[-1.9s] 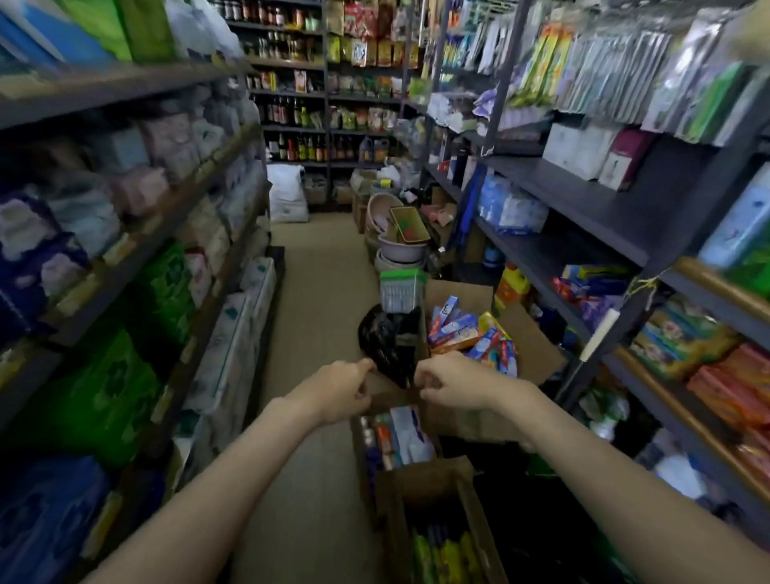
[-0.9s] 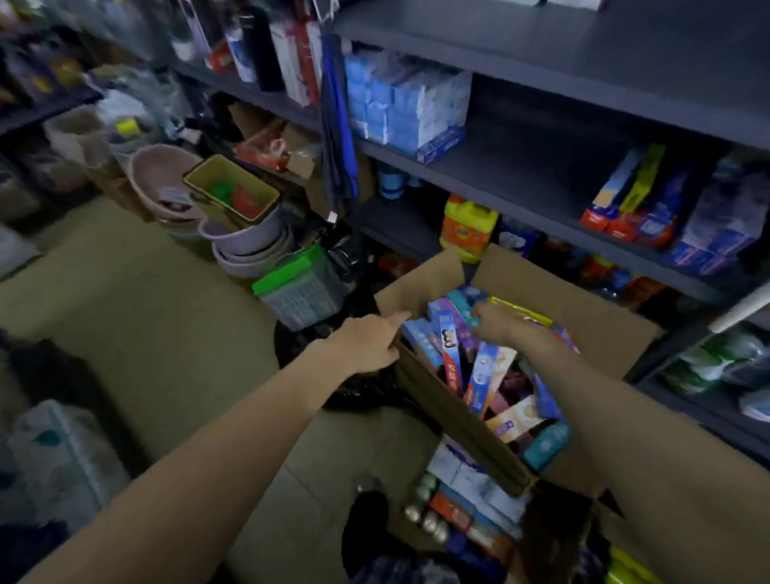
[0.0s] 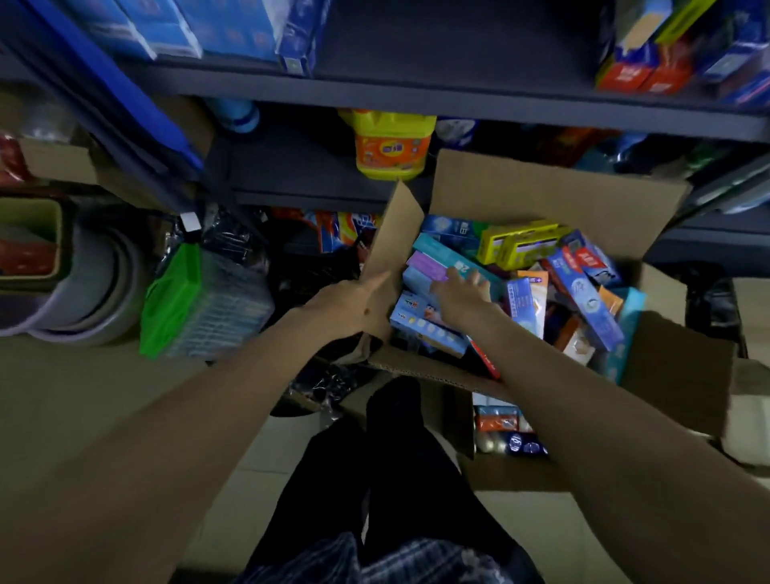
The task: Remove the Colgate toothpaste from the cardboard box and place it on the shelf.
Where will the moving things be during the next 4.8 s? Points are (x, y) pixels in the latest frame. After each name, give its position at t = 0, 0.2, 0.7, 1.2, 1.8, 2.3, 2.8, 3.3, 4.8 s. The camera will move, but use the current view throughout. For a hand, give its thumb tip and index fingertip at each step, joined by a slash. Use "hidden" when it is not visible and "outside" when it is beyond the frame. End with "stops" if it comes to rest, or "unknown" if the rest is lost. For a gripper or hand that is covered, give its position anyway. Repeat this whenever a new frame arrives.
red and blue Colgate toothpaste box: (480, 353) (480, 348) (445, 125) outside hidden outside outside outside outside
red and blue Colgate toothpaste box: (522, 307) (522, 307) (522, 307) hidden hidden hidden hidden hidden (486, 271)
left hand: (371, 311)/(389, 263) (398, 299)/(411, 255) (447, 129)/(469, 95) outside unknown
right hand: (453, 302)/(436, 283) (447, 311)/(438, 292) (454, 12)/outside unknown

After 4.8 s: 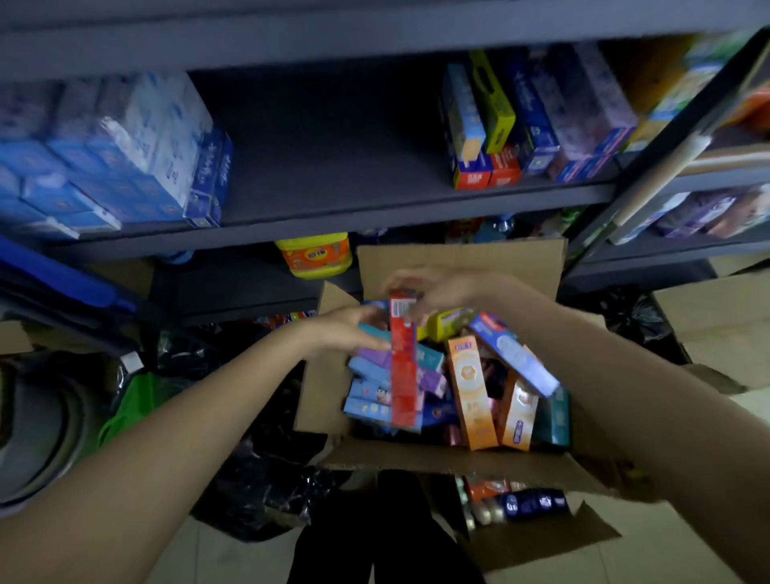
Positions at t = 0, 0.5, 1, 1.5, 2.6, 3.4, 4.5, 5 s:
red and blue Colgate toothpaste box: (403, 359) (144, 121) outside outside outside outside stops
red and blue Colgate toothpaste box: hidden (500, 316) (500, 316) (500, 316) (500, 316) (500, 316) (497, 308) (469, 240)
red and blue Colgate toothpaste box: (515, 354) (515, 354) (515, 354) (515, 354) (515, 354) (515, 354) (525, 354) (505, 286)
left hand: (393, 345)/(395, 323) (168, 170)/(191, 120) unknown
right hand: (407, 319)/(382, 297) outside outside outside outside (179, 170)/(182, 178) (504, 318)/(501, 292) (472, 262)/(459, 242)

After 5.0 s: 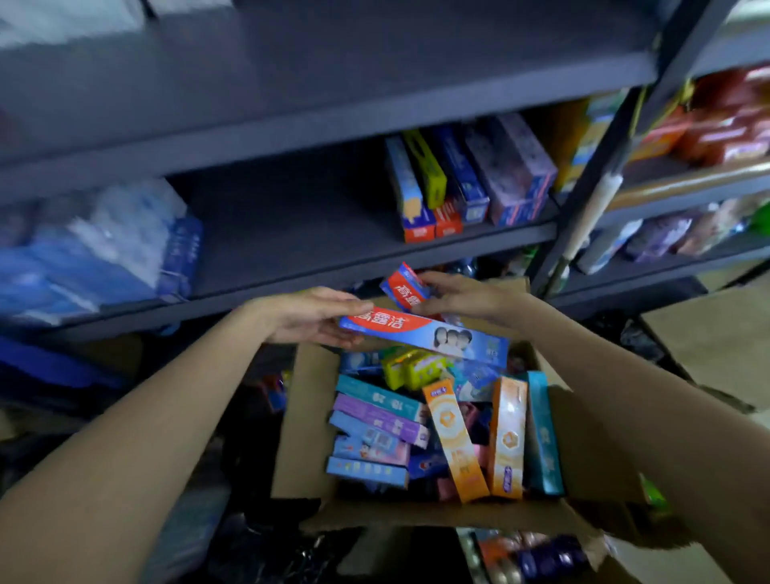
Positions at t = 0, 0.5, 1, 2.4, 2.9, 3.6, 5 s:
red and blue Colgate toothpaste box: (411, 290) outside outside outside outside outside hidden
red and blue Colgate toothpaste box: (423, 336) hidden hidden outside outside outside outside
left hand: (376, 312)/(376, 317) outside outside outside outside outside outside
right hand: (414, 311)/(405, 292) outside outside outside outside outside outside

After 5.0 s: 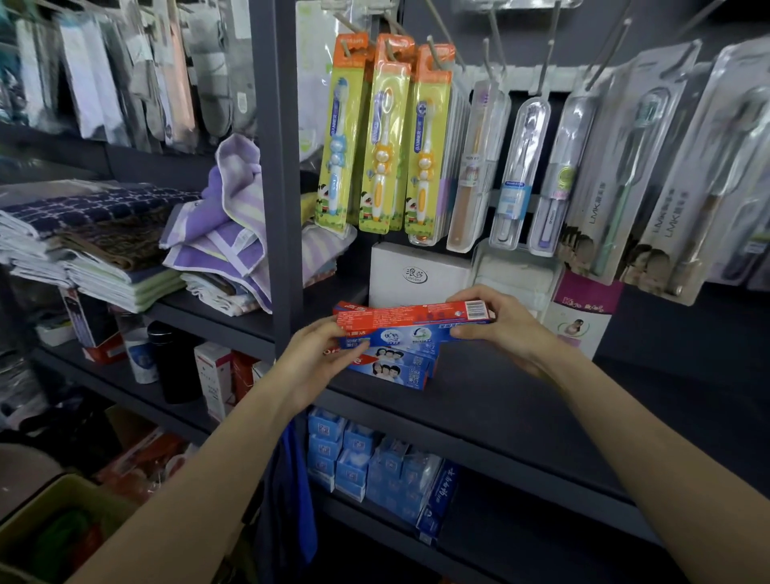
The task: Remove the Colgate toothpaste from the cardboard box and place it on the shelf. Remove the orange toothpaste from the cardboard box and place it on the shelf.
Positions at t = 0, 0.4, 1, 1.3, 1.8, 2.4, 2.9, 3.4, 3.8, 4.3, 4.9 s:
red and blue Colgate toothpaste box: (411, 323) (406, 347) (371, 337) (362, 335) stops
left hand: (351, 327)/(361, 320) (340, 344)/(347, 311) (321, 365)/(329, 338) (343, 367)/(349, 342) (512, 541)/(530, 531) outside outside outside outside outside (602, 579)/(610, 560)
right hand: (449, 334)/(450, 306) (445, 353)/(438, 351) (402, 338)/(405, 321) (399, 342)/(400, 331) (571, 523)/(549, 517) outside outside outside outside outside outside

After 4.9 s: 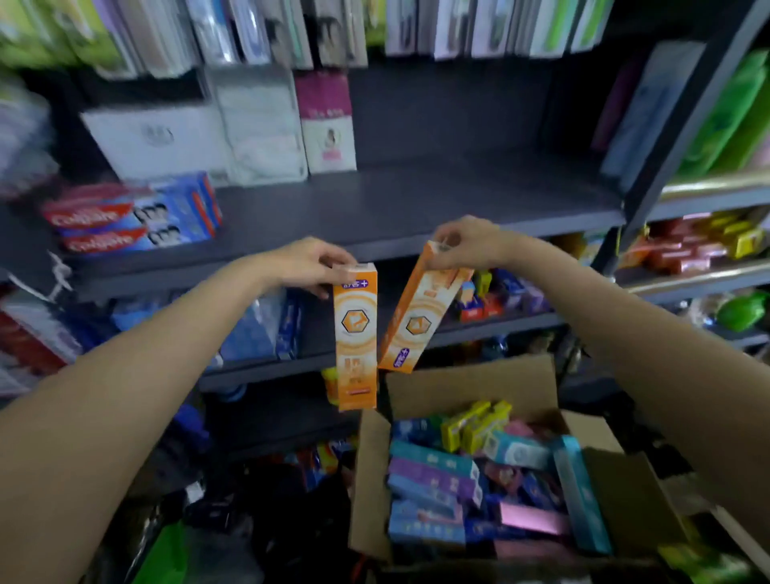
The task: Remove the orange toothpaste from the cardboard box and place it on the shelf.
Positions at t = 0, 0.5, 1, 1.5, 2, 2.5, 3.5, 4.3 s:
orange and white toothpaste box: (356, 336) (264, 141) (273, 160) (269, 169) (272, 169) (273, 169) (263, 172) (248, 150)
orange and white toothpaste box: (422, 308) (324, 97) (306, 139) (309, 146) (334, 121) (348, 122) (325, 165) (283, 142)
left hand: (355, 275)/(362, 266) (228, 52)/(227, 42) (259, 104)/(243, 88) (265, 168)/(254, 145) (269, 170)/(254, 142) (267, 171)/(254, 142) (254, 170)/(244, 144) (238, 138)/(229, 109)
right hand: (421, 264)/(430, 261) (302, 28)/(334, 22) (274, 104)/(292, 76) (319, 185)/(310, 165) (346, 157)/(343, 138) (322, 144)/(335, 125) (307, 180)/(328, 138) (269, 156)/(285, 126)

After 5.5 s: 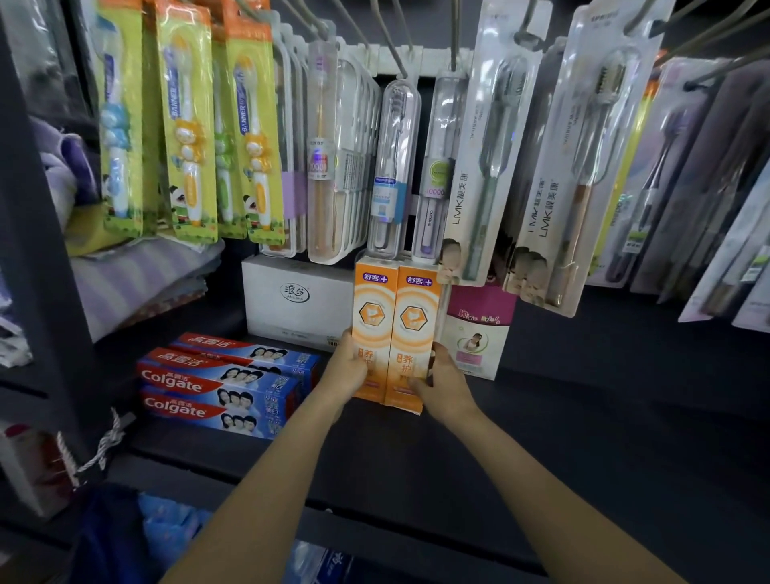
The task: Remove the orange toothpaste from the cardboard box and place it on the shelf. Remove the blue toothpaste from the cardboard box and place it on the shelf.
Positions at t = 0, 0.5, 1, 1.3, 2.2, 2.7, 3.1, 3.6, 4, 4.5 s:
orange and white toothpaste box: (413, 336) (413, 336) (414, 360) stops
light blue and white toothpaste box: hidden hidden hidden outside outside outside outside hidden hidden (316, 442)
left hand: (368, 354)/(367, 325) (370, 378)/(358, 339) (388, 447)/(408, 433) outside outside outside outside outside/(348, 555) (348, 478)/(363, 451) (348, 275)/(383, 306)
right hand: (407, 381)/(422, 346) (402, 392)/(432, 354) (435, 436)/(436, 416) outside outside outside outside (347, 581)/(365, 532) (336, 450)/(342, 432) (359, 308)/(366, 268)

